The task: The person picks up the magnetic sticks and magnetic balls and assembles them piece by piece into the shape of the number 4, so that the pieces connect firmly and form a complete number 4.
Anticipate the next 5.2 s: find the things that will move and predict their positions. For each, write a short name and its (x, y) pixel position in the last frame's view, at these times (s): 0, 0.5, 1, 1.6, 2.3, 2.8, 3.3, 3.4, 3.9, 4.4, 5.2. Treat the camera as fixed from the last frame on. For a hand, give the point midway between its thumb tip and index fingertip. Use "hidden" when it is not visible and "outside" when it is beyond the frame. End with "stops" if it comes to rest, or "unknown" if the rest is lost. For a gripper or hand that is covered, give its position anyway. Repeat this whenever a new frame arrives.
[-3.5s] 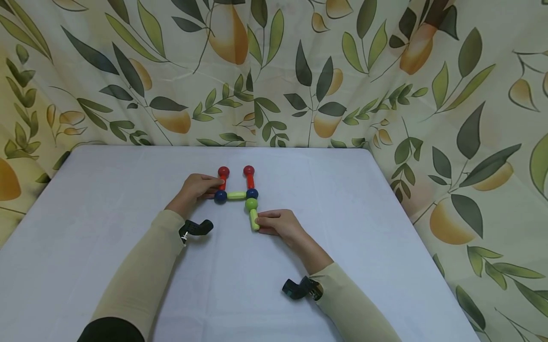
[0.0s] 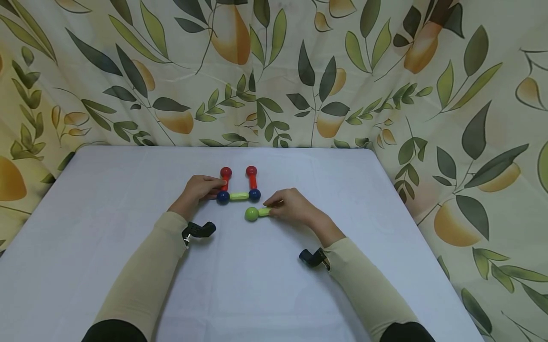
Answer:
right hand: (276, 209) (262, 209) (257, 213) (259, 217) (270, 203) (270, 217) (267, 217) (268, 217) (270, 215) (271, 214) (277, 219)

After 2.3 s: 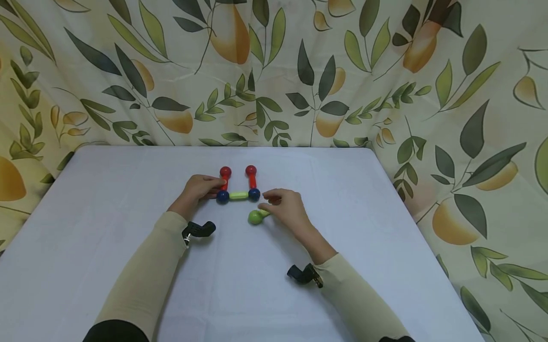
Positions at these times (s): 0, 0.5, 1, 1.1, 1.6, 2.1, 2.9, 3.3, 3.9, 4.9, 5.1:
right hand: (269, 203) (270, 216) (266, 216) (267, 217) (269, 215) (270, 213) (277, 218) (279, 221) (276, 221) (267, 221) (268, 221)

